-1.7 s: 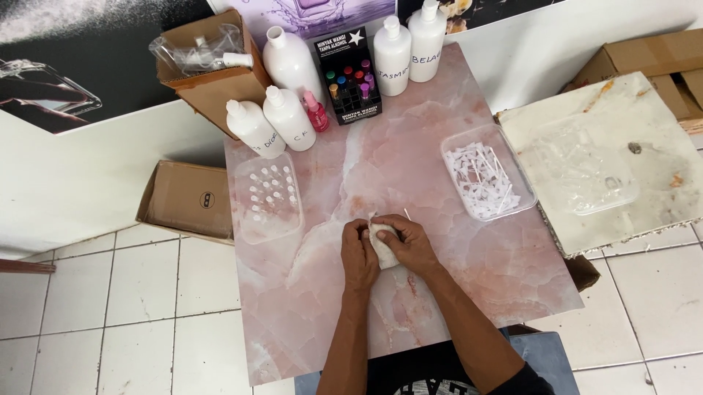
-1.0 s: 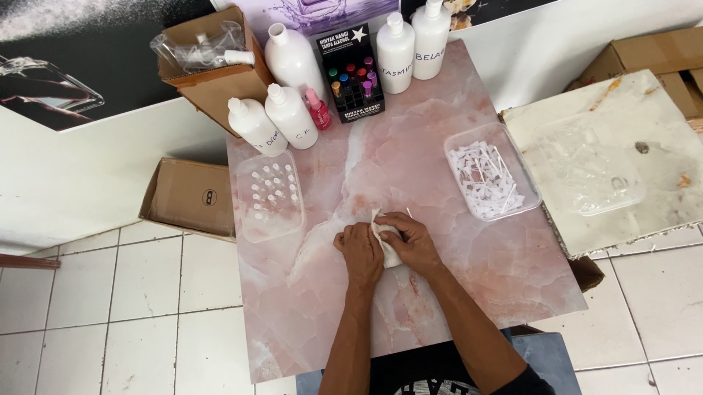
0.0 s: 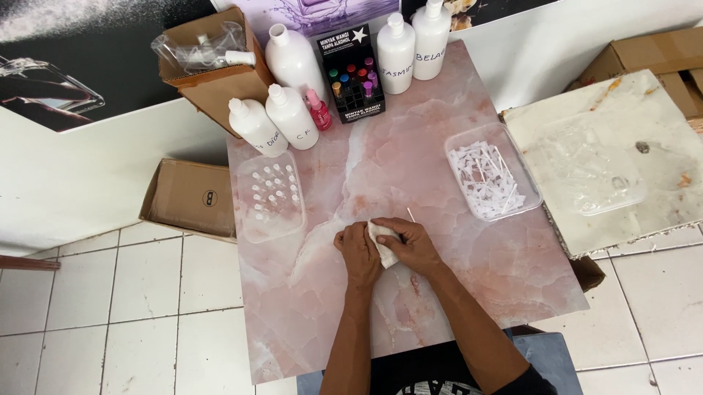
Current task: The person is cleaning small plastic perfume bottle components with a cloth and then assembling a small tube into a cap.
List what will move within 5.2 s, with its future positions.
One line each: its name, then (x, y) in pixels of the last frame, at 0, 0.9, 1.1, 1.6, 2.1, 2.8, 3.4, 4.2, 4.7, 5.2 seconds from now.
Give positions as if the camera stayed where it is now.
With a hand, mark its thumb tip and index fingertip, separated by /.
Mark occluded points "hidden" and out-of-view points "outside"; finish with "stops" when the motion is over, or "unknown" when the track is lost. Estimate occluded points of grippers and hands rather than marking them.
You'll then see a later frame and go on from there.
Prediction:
left hand: (366, 228)/(373, 228) (367, 228)/(372, 225) (367, 225)/(372, 229) (370, 233)/(373, 217) (375, 232)/(371, 219) (383, 234)/(377, 225) (370, 232)/(370, 218) (364, 231)/(370, 225) (360, 225)/(368, 235) (352, 225)/(364, 228)
right hand: (376, 238)/(372, 220) (377, 236)/(372, 220) (383, 233)/(371, 220) (375, 232)/(378, 222) (380, 224)/(379, 218) (381, 225)/(378, 222) (384, 221)/(377, 218) (380, 228)/(371, 220) (373, 233)/(369, 222) (375, 232)/(371, 223)

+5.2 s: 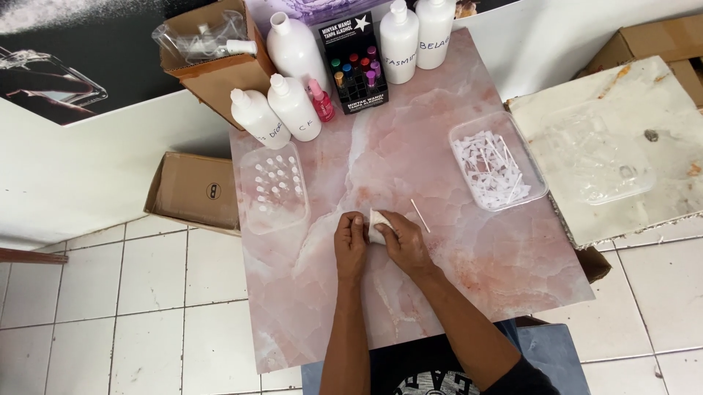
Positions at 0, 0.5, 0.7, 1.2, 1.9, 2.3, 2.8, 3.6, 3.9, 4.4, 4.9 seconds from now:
left hand: (355, 216)/(366, 220) (360, 218)/(366, 216) (362, 220)/(365, 213) (367, 221)/(369, 212) (373, 227)/(369, 215) (382, 228)/(376, 220) (378, 231)/(377, 220) (367, 226)/(364, 211) (364, 229)/(361, 218) stops
right hand: (377, 223)/(374, 214) (399, 211)/(385, 197) (374, 225)/(372, 210) (371, 224)/(367, 219) (380, 221)/(378, 215) (386, 216)/(385, 216) (378, 217)/(384, 221) (400, 211)/(390, 207) (373, 232)/(366, 217) (381, 221)/(371, 211) (379, 225)/(375, 212)

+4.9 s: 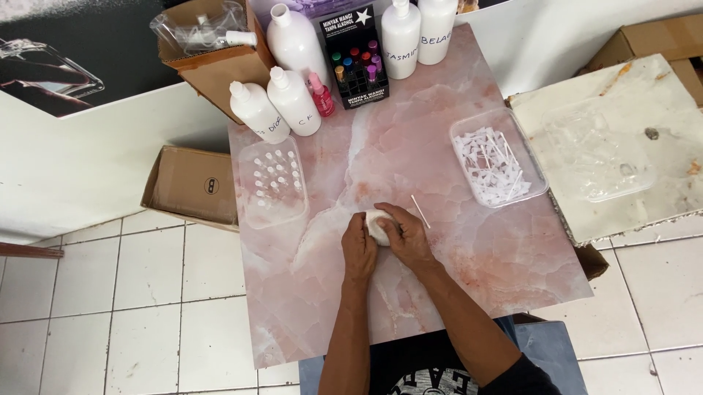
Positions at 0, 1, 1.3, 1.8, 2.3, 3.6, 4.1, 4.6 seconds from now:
white cloth: (378, 228) (377, 227) (382, 224) (379, 227) (379, 228) (374, 247) stops
small clear plastic bottle component: hidden hidden (368, 216) (365, 219) (366, 217) (351, 212) stops
left hand: (362, 223)/(372, 217) (369, 217)/(376, 220) (373, 220)/(377, 215) (379, 224)/(370, 210) (376, 223)/(366, 209) (359, 217)/(350, 204) stops
right hand: (381, 219)/(376, 207) (378, 216)/(373, 213) (386, 214)/(375, 209) (379, 223)/(374, 206) (381, 217)/(374, 217) (360, 241)/(361, 237) (358, 242)/(360, 245) (369, 241)/(368, 240)

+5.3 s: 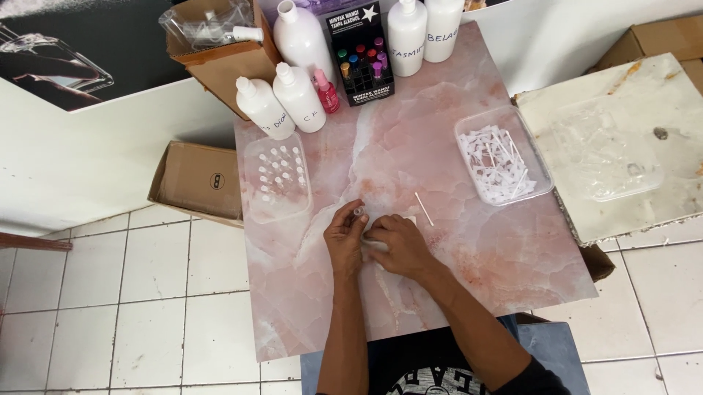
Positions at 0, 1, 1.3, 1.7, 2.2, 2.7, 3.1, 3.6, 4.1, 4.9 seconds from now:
thin white cotton swab: (424, 208) (423, 208) (404, 202) (400, 202) (386, 205) (371, 200) (372, 201) (372, 198) (374, 203) (375, 197)
small clear plastic bottle component: (358, 212) (362, 206) (372, 199) (376, 201) (373, 205) (357, 198) stops
left hand: (368, 216)/(358, 201) (364, 210)/(359, 194) (374, 202)/(368, 192) (378, 205)/(374, 195) (380, 209)/(375, 196) (366, 204)/(354, 190) (367, 203)/(357, 190) stops
right hand: (367, 252)/(367, 239) (429, 213)/(431, 210) (413, 201)/(410, 204) (407, 201)/(405, 204) (391, 204)/(388, 203) (381, 208)/(379, 204) (386, 200)/(380, 200) (383, 199)/(380, 200) (390, 199)/(381, 200) (393, 198)/(383, 193)

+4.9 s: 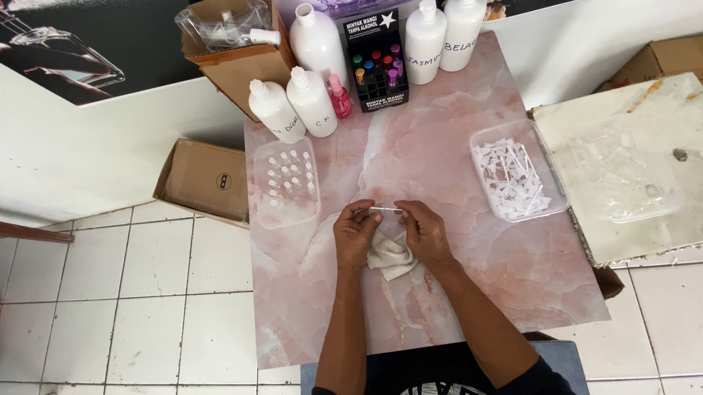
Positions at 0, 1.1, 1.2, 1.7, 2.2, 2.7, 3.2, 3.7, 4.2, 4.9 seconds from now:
thin white cotton swab: (387, 208) (384, 214) (388, 213) (403, 210) (414, 208) (392, 212) (397, 213) (394, 210) (386, 214) (387, 218)
small clear plastic bottle component: (372, 210) (364, 211) (370, 211) (374, 209) (381, 215) (378, 213) (386, 215) (384, 212) (373, 215) (374, 218)
left hand: (382, 215)/(369, 204) (364, 210)/(364, 198) (372, 210)/(370, 200) (368, 209)/(366, 202) (387, 217)/(377, 208) (388, 221)/(379, 202) (393, 220)/(388, 206) (385, 216)/(384, 206) (364, 209)/(376, 206) (368, 208)/(381, 210)
right hand: (405, 210)/(395, 205) (400, 212)/(393, 214) (400, 211)/(394, 213) (406, 207)/(403, 209) (406, 209)/(408, 204) (396, 212)/(391, 212) (407, 210)/(400, 201) (401, 209)/(397, 212) (396, 212)/(391, 211) (396, 217)/(390, 218)

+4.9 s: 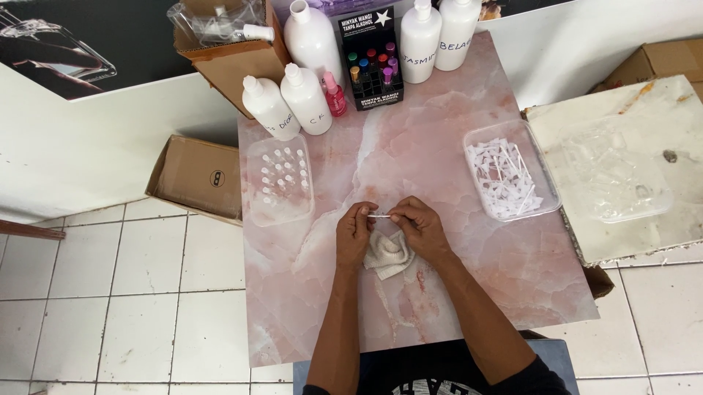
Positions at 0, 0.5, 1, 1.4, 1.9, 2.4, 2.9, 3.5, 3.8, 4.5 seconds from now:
left hand: (362, 206)/(376, 207) (376, 212)/(370, 199) (378, 215)/(370, 201) (377, 216)/(371, 202) (379, 218)/(373, 204) (373, 213)/(367, 200) (375, 213)/(371, 206) (380, 215)/(383, 205) (367, 210)/(373, 203) (377, 211)/(372, 187)

